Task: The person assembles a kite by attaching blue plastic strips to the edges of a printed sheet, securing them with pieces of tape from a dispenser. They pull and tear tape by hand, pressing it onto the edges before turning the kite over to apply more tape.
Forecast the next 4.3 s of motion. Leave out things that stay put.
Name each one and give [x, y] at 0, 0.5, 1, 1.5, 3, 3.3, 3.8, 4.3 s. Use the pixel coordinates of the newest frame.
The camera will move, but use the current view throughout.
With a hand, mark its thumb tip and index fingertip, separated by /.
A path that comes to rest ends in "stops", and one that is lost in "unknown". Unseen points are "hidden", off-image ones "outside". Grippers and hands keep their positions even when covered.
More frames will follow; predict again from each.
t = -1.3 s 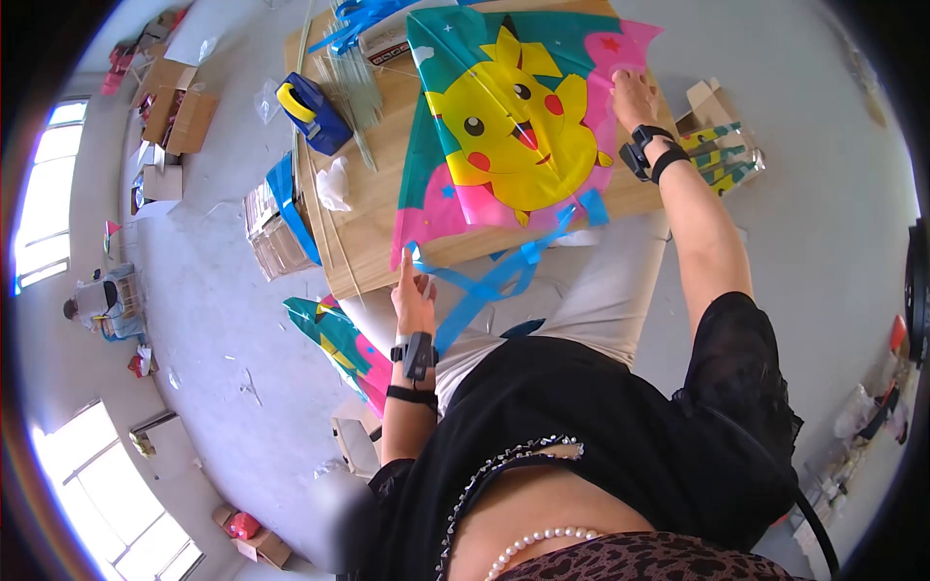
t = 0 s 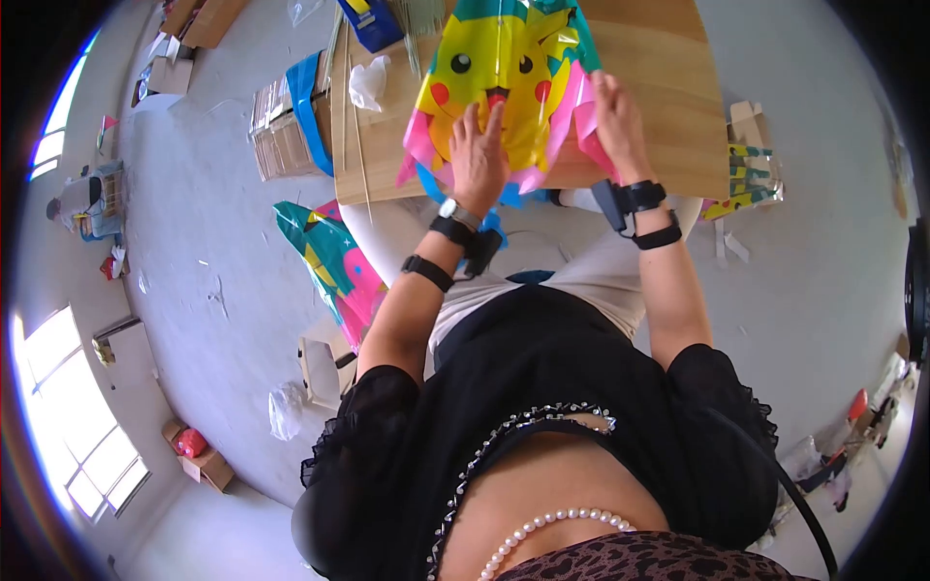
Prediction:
Pikachu printed kite: [497, 90] [462, 84] [462, 87] [463, 86] [464, 77] [463, 79] [467, 81] [463, 73]
left hand: [496, 147]/[501, 105] [444, 131]/[439, 96] [570, 154]/[552, 92] [574, 144]/[555, 93] [566, 166]/[570, 132] stops
right hand: [589, 80]/[594, 85] [624, 116]/[632, 104] [608, 114]/[604, 114] [592, 115]/[589, 113] outside outside outside unknown

